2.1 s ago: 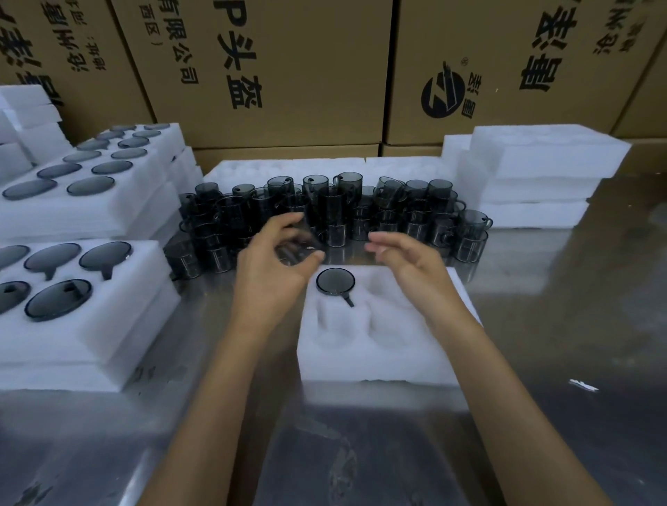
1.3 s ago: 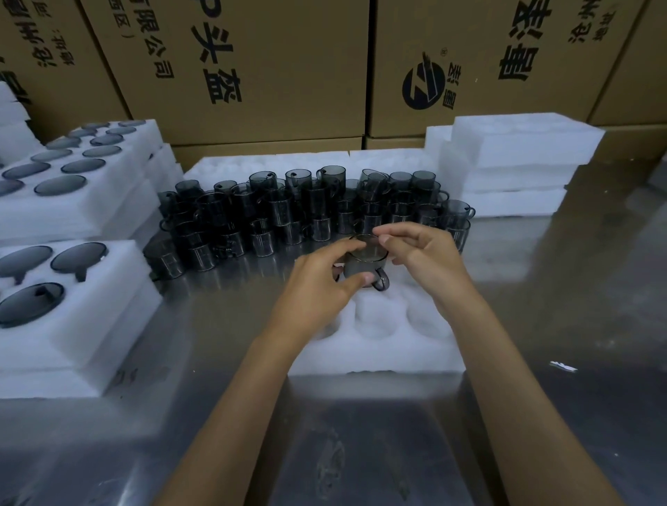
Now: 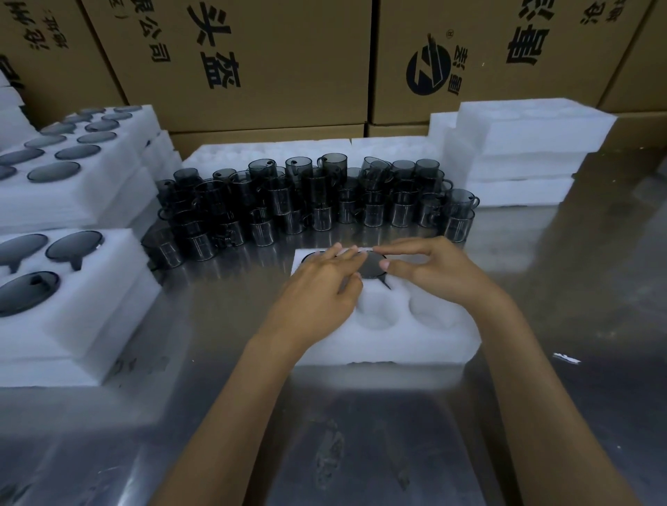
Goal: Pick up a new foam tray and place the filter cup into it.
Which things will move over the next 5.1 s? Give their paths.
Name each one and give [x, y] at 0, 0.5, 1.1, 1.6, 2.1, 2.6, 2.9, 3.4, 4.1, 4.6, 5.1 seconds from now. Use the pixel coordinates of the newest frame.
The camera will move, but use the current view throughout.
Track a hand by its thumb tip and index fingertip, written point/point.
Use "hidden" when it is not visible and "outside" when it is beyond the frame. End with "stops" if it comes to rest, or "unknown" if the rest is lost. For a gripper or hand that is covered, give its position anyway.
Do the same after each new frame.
smoky gray filter cup: [279, 199] [280, 198] [296, 197] [428, 252] [427, 259] [427, 258] [423, 263] [416, 263] stops
smoky gray filter cup: hidden hidden hidden hidden hidden hidden hidden hidden [326, 182] [353, 205] [315, 282]
left hand: [352, 269]/[366, 243] [283, 214]/[271, 186] [308, 209]/[297, 203] [403, 264]/[413, 254] [412, 256]/[437, 243] [407, 249]/[417, 223] [401, 261]/[405, 238] [331, 204]/[346, 183] [338, 190]/[319, 193] [369, 208]/[337, 220] [322, 233]/[320, 238]
right hand: [378, 263]/[371, 249] [428, 240]/[422, 242] [431, 236]/[423, 236] [445, 245]/[432, 239] [439, 255]/[428, 251] [434, 242]/[426, 226] [430, 264]/[418, 244] [468, 241]/[453, 231] [466, 237]/[451, 230] [396, 240]/[389, 218] [293, 304]/[317, 265]

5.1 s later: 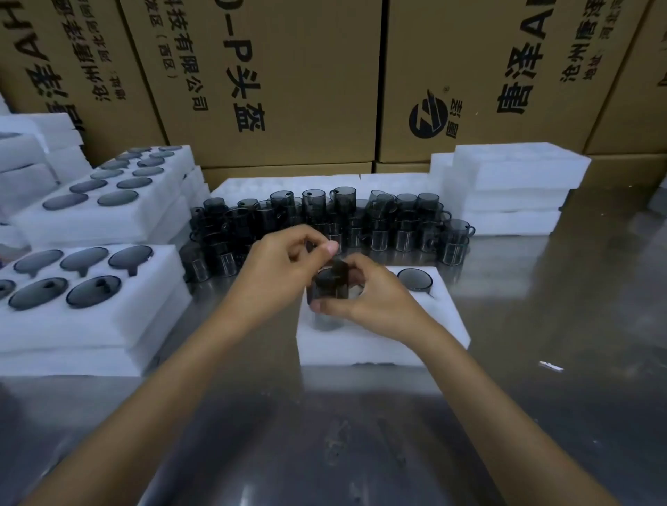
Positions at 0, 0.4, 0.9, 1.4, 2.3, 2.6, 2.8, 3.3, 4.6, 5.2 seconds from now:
smoky gray filter cup: [328, 287] [323, 305] [327, 309] stops
smoky gray filter cup: hidden hidden hidden hidden [297, 209] [326, 211] [355, 234] [377, 305] [389, 311] [389, 311]
left hand: [335, 247]/[333, 252] [311, 286]/[324, 279] [320, 287]/[338, 281] [321, 299]/[312, 270] [297, 219]/[293, 209] [317, 221]/[315, 216] [341, 247]/[342, 239] [355, 304]/[370, 293] [260, 234]/[253, 215] [262, 231]/[259, 223]
right hand: [309, 306]/[330, 276] [314, 328]/[314, 285] [335, 303]/[335, 277] [333, 299]/[335, 270] [377, 246]/[349, 276] [382, 248]/[359, 256] [399, 245]/[398, 226] [384, 313]/[378, 274] [380, 280]/[381, 266] [393, 269]/[380, 267]

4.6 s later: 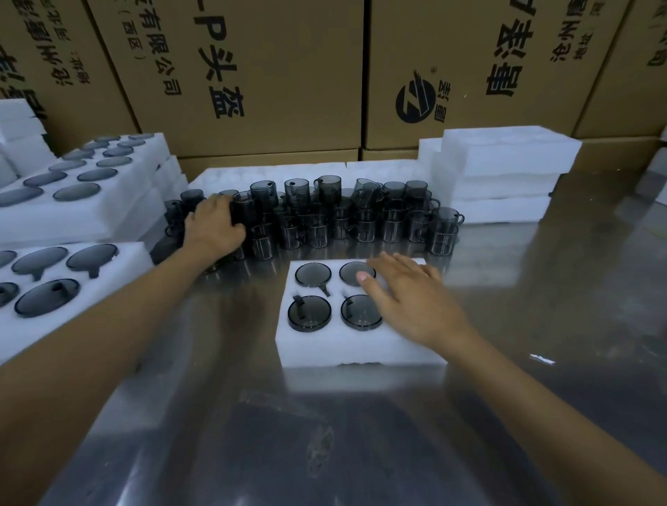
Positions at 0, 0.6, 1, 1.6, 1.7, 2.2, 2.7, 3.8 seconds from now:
smoky gray filter cup: [221, 214] [234, 217] [390, 274] [418, 303] [419, 302] [417, 303] [411, 311] [405, 309]
left hand: [239, 228]/[231, 208] [239, 225]/[236, 217] [375, 285]/[392, 280] [385, 309]/[413, 291] [401, 318]/[413, 290] [419, 308]/[417, 257] [402, 288]/[411, 264] [404, 311]/[414, 281]
right hand: [365, 276]/[367, 259] [379, 263]/[365, 260] [409, 260]/[385, 247] [433, 294]/[428, 276] [433, 295]/[426, 275] [422, 274]/[410, 248] [417, 292]/[416, 251] [420, 313]/[416, 287]

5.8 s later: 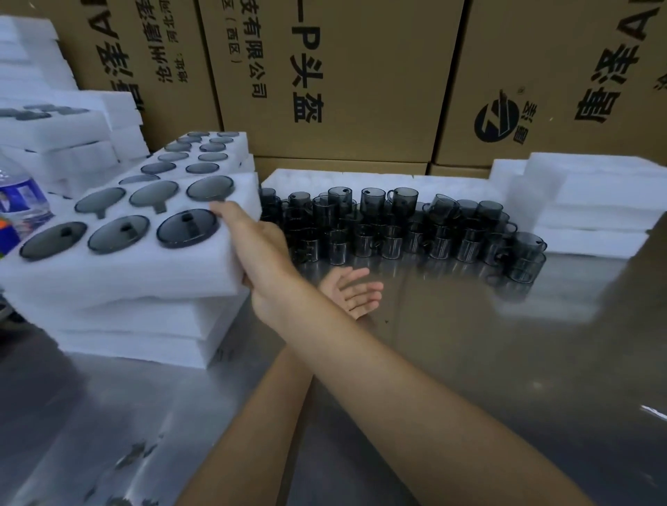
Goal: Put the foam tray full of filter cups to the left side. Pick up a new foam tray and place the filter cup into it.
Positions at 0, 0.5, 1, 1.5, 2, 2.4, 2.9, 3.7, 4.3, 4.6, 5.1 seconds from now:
white foam tray: [130, 240] [127, 243] [167, 246] stops
white foam tray: [598, 180] [598, 180] [598, 180] [598, 180] [614, 175] [552, 150] [472, 328] [462, 335] [475, 338] stops
smoky gray filter cup: [100, 200] [101, 203] [122, 202] [122, 202] [122, 202] [122, 202] [122, 202] [122, 202] [122, 202] [122, 202] hidden
smoky gray filter cup: [211, 189] [198, 198] [197, 206] stops
smoky gray filter cup: [188, 227] [169, 231] [177, 235] stops
smoky gray filter cup: [528, 246] [528, 246] [528, 246] [528, 246] [528, 246] [528, 246] [528, 246] [528, 255] [431, 274] [425, 310] [433, 319]
right hand: [207, 209]/[222, 222] [207, 213]/[222, 235] [374, 229]/[366, 231] [553, 189]/[562, 170] [575, 195]/[583, 174] [517, 196]/[506, 169] [414, 351]/[409, 333] [517, 272]/[523, 276] [423, 281]/[424, 243] [402, 320]/[434, 292] [408, 344]/[441, 311]

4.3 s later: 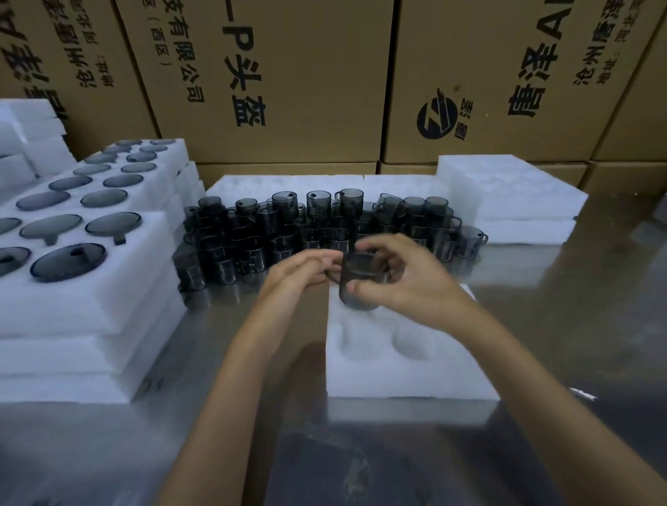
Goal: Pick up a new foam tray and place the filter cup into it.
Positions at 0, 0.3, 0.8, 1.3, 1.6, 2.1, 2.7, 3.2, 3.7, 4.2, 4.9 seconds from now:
smoky gray filter cup: [362, 280] [358, 316] [368, 323] [365, 337] [364, 338] [370, 334] stops
smoky gray filter cup: hidden hidden [288, 258] [288, 258] [288, 258] [288, 258] [307, 272] [359, 265] [363, 275] [371, 283] [369, 287]
left hand: [329, 261]/[342, 256] [341, 294]/[346, 281] [353, 313]/[355, 295] [351, 329]/[354, 290] [348, 329]/[354, 290] [286, 278]/[271, 243] [324, 279]/[300, 278] [352, 274]/[338, 218] [350, 276]/[355, 248] [357, 282]/[366, 259] [359, 294]/[365, 267]
right hand: [350, 289]/[354, 248] [331, 330]/[366, 297] [336, 355]/[375, 316] [365, 312]/[364, 279] [361, 317]/[361, 285] [456, 256]/[446, 257] [448, 263]/[438, 267] [388, 257]/[377, 252] [367, 303]/[381, 300] [376, 311]/[392, 306] [377, 289]/[370, 264]

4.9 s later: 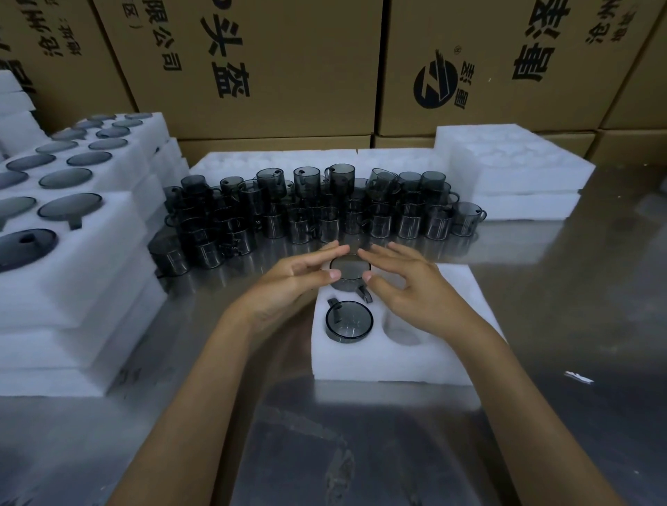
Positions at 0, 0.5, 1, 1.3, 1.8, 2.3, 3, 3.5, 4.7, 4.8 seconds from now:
smoky gray filter cup: [208, 254] [208, 254] [208, 254] [201, 256] [351, 231] [409, 267] [410, 283] [398, 277] stops
smoky gray filter cup: [241, 241] [241, 241] [241, 241] [241, 241] [241, 241] [241, 241] [241, 241] hidden [251, 251] [270, 229]
left hand: [344, 278]/[352, 248] [320, 260]/[328, 237] [219, 268]/[208, 258] [226, 264]/[214, 259] [354, 248]/[343, 235] [397, 283]/[401, 235] [388, 284]/[406, 264] [267, 268]/[257, 228] [274, 245]/[257, 246] [295, 229]/[278, 232]
right hand: [364, 273]/[357, 246] [363, 276]/[355, 254] [370, 271]/[359, 253] [445, 266]/[441, 259] [431, 267]/[429, 257] [420, 244]/[403, 234] [400, 273]/[398, 252] [425, 256]/[419, 249] [417, 253]/[403, 249] [418, 245]/[401, 248]

